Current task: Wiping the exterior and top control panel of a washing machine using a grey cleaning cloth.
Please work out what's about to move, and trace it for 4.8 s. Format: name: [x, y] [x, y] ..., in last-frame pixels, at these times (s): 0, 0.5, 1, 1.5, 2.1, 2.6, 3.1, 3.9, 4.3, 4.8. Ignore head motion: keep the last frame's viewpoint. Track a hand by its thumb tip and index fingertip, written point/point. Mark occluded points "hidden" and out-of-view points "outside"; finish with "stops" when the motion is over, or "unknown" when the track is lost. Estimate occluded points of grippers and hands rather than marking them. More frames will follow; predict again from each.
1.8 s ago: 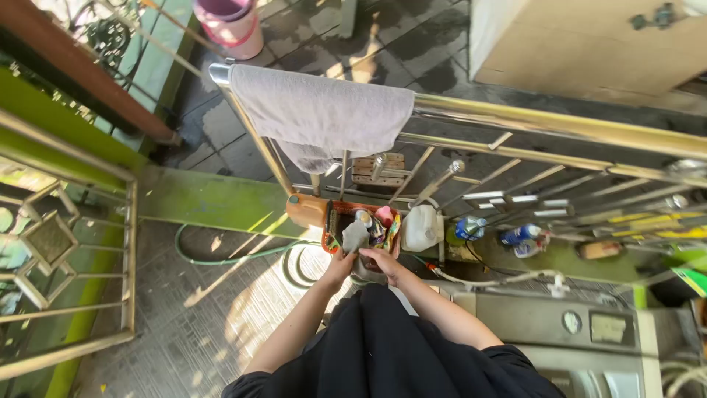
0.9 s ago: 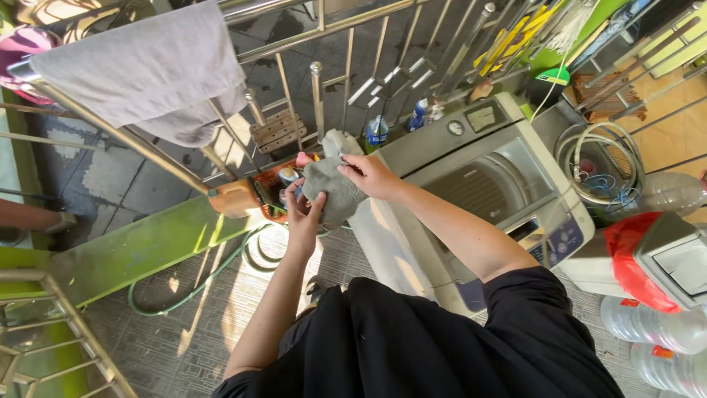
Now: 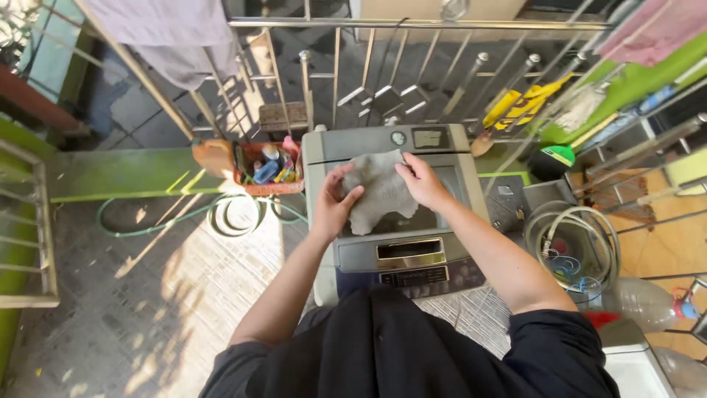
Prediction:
grey cleaning cloth: [378, 190] [410, 162] [412, 134] [407, 111] [419, 124] [419, 124] [423, 121] [427, 123] [434, 121] [446, 121]
left hand: [363, 186]/[353, 163] [398, 159]/[386, 133] [434, 164]/[407, 142] [411, 135]/[397, 118] [418, 141]/[406, 122] [425, 139]/[410, 123] [420, 137]/[409, 116] [429, 138]/[421, 118] [437, 135]/[429, 117] [449, 138]/[442, 119]
right hand: [396, 166]/[398, 154] [420, 150]/[418, 137] [409, 112]/[400, 103] [413, 131]/[409, 110] [420, 140]/[417, 118] [424, 139]/[419, 118] [421, 141]/[421, 116] [430, 136]/[428, 113] [438, 131]/[437, 109] [453, 138]/[452, 115]

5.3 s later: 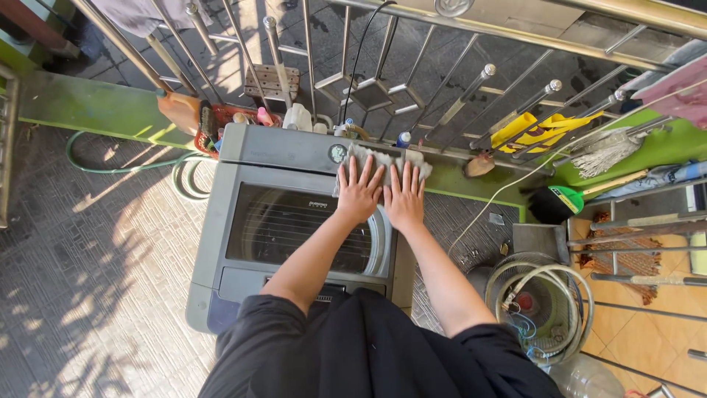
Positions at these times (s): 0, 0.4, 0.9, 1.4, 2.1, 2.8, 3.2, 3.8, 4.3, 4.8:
grey cleaning cloth: [383, 170] [380, 169] [381, 182] [377, 188] [378, 169] [386, 175] [386, 174] [386, 171] [382, 168] [382, 166]
left hand: [380, 188]/[381, 165] [379, 187]/[380, 164] [376, 197]/[376, 174] [377, 203]/[377, 180] [377, 182]/[376, 160] [385, 187]/[384, 164] [387, 188]/[383, 166] [387, 188]/[383, 165] [383, 183]/[379, 161] [382, 181]/[379, 159]
right hand: [385, 189]/[393, 165] [384, 183]/[391, 161] [381, 194]/[387, 171] [380, 200]/[384, 177] [381, 176]/[384, 155] [388, 185]/[390, 163] [389, 184]/[389, 163] [389, 181]/[389, 160] stops

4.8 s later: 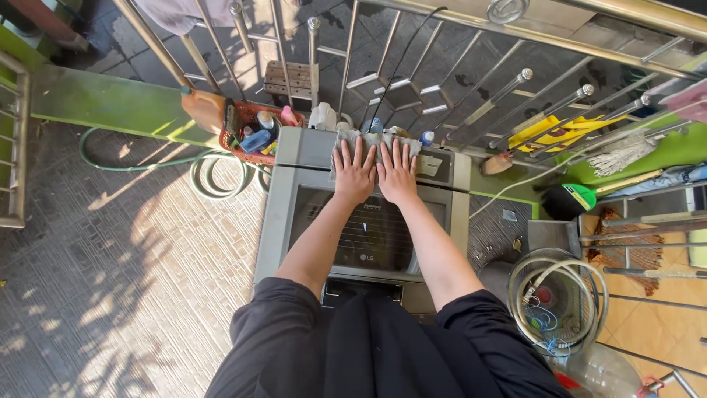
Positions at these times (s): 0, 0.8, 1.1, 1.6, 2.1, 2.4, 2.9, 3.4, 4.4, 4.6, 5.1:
grey cleaning cloth: [377, 154] [384, 160] [384, 170] [388, 171] [382, 165] [385, 176] [396, 181] [405, 175] [403, 171] [406, 181] [408, 183]
left hand: [376, 169]/[374, 146] [383, 174]/[383, 152] [383, 188]/[384, 165] [384, 190]/[386, 167] [381, 186]/[382, 162] [384, 193]/[384, 169] [394, 195]/[393, 171] [404, 191]/[400, 168] [401, 187]/[400, 164] [403, 199]/[403, 175] [406, 198]/[407, 175]
right hand: [378, 166]/[383, 144] [387, 167]/[393, 146] [386, 186]/[393, 163] [387, 185]/[392, 163] [384, 180]/[387, 158] [386, 188]/[389, 165] [396, 190]/[398, 167] [405, 187]/[405, 164] [403, 179]/[408, 158] [405, 195]/[411, 173] [408, 193]/[414, 171]

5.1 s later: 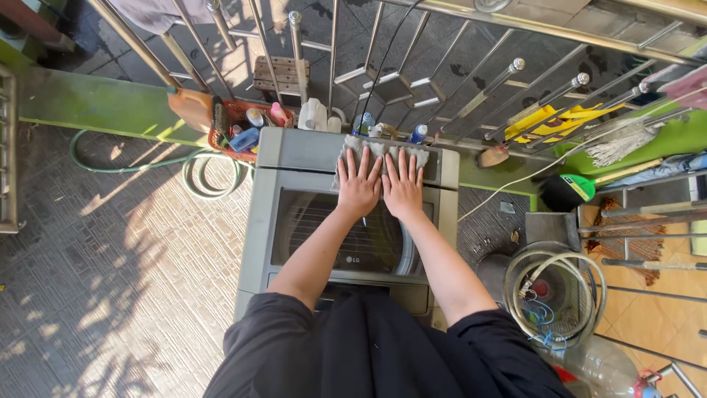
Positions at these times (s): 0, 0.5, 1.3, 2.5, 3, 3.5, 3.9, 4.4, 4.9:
grey cleaning cloth: [381, 161] [390, 156] [395, 175] [394, 161] [397, 163] [395, 170] [387, 159] [381, 165] [379, 168]
left hand: [380, 176]/[380, 153] [390, 174]/[390, 152] [393, 195]/[396, 171] [395, 176]/[391, 153] [399, 182]/[394, 158] [397, 186]/[391, 162] [389, 174]/[384, 150] [382, 183]/[381, 158] [379, 186]/[377, 161]
right hand: [382, 172]/[387, 150] [392, 168]/[397, 146] [398, 188]/[404, 166] [397, 170]/[396, 147] [399, 175]/[398, 153] [397, 181]/[396, 158] [391, 169]/[390, 147] [385, 180]/[389, 157] [381, 181]/[386, 158]

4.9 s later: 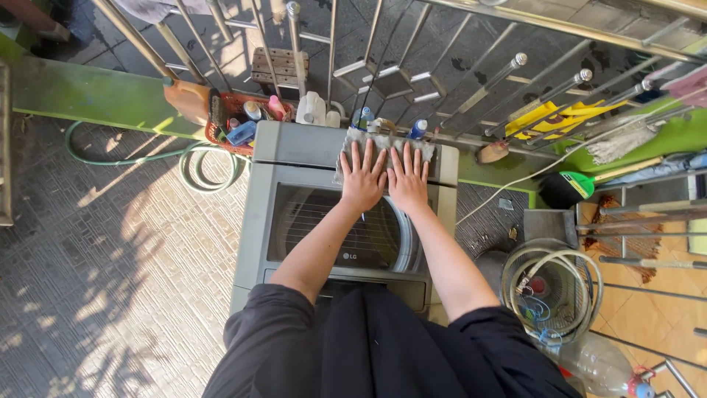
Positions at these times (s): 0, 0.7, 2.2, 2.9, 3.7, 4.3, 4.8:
grey cleaning cloth: [386, 154] [390, 149] [389, 150] [380, 136] [377, 141] [370, 156] [366, 163]
left hand: [386, 172]/[384, 147] [391, 171]/[391, 146] [386, 168]/[386, 144] [381, 153]/[377, 129] [378, 154]/[373, 129] [368, 174]/[368, 148] [368, 177]/[368, 151]
right hand: [387, 167]/[392, 144] [395, 168]/[402, 146] [391, 163]/[391, 140] [382, 148]/[383, 125] [382, 150]/[384, 126] [373, 171]/[381, 146] [372, 174]/[380, 151]

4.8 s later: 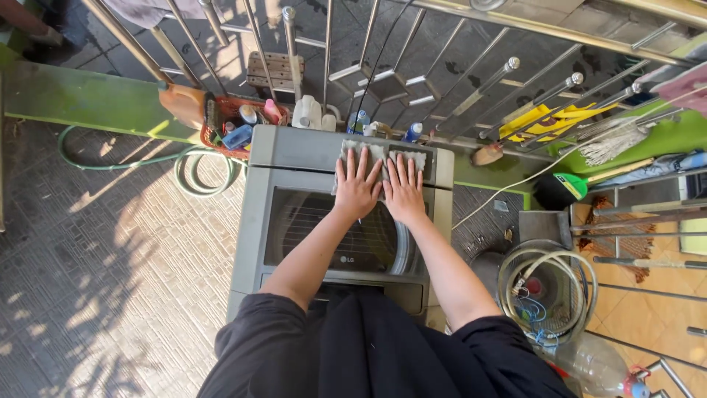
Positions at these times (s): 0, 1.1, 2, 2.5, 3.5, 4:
grey cleaning cloth: [379, 166] [388, 137] [392, 141] [388, 138] [383, 144] [381, 172]
left hand: [381, 179]/[381, 155] [389, 156]/[389, 132] [393, 159]/[391, 136] [390, 158]/[386, 136] [386, 174]/[377, 150] [381, 198]/[374, 173]
right hand: [384, 177]/[391, 154] [392, 148]/[400, 125] [394, 154]/[397, 130] [391, 152]/[391, 130] [385, 170]/[383, 146] [383, 195]/[380, 170]

